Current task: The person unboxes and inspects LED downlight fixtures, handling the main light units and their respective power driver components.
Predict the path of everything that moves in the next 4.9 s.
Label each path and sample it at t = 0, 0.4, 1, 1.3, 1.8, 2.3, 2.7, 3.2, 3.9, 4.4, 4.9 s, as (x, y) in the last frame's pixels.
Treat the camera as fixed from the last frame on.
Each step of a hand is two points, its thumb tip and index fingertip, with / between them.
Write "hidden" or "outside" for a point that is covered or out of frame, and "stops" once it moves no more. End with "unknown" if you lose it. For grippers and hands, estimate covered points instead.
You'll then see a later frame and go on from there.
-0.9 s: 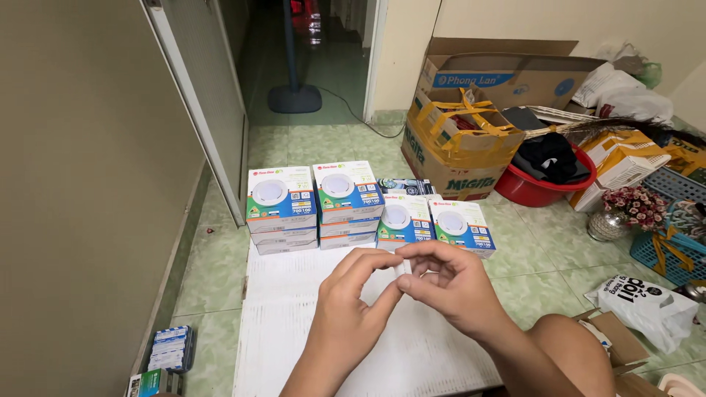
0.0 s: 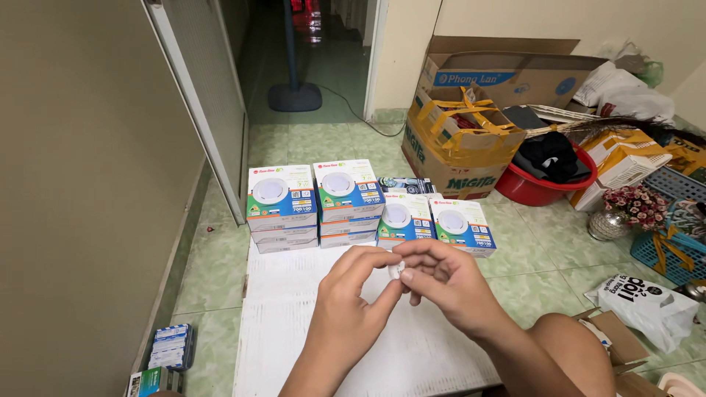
small white plastic connector: (397, 269) (402, 270) (454, 193) (485, 195) hidden hidden hidden (475, 301) (492, 312) (455, 380) hidden
white and blue LED downlight box: (405, 221) (405, 221) (405, 221) (405, 221) (419, 224) (420, 235) (417, 296) (433, 329) (429, 327) (443, 358) (448, 342)
white and blue LED downlight box: (462, 227) (462, 227) (462, 227) (462, 227) (474, 229) (466, 231) (444, 228) (452, 236) stops
left hand: (399, 277)/(400, 262) (406, 282)/(401, 258) (406, 252)/(405, 239) (450, 267)/(443, 246) (421, 262)/(428, 192) (417, 267)/(435, 198) (418, 303)/(421, 255) (439, 350)/(427, 311) (427, 323)/(418, 308) (452, 357)/(455, 329) (449, 359)/(451, 340)
right hand: (403, 276)/(394, 253) (404, 283)/(399, 259) (451, 201)/(449, 193) (485, 198)/(479, 191) (516, 232)/(501, 235) (504, 238)/(491, 239) (491, 235)/(479, 241) (476, 304)/(454, 308) (494, 317)/(476, 311) (457, 385)/(463, 364) (488, 337)/(481, 305)

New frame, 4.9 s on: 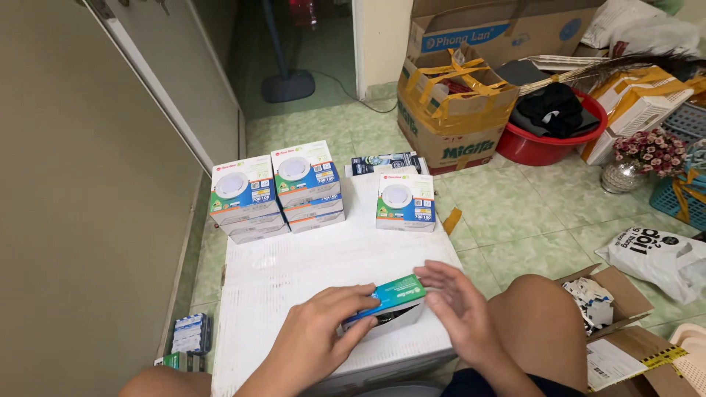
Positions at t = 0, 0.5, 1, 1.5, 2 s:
white and blue LED downlight box: (387, 305) (380, 306) (376, 308) (421, 201) (402, 194)
left hand: (373, 320)/(378, 303) (366, 331)/(375, 301) (374, 337)/(346, 278) (385, 236)/(366, 224) (393, 219)/(373, 208)
right hand: (428, 298)/(423, 269) (418, 304)/(401, 291) (407, 318)/(407, 266) (439, 197)/(439, 199) (419, 183)/(418, 198)

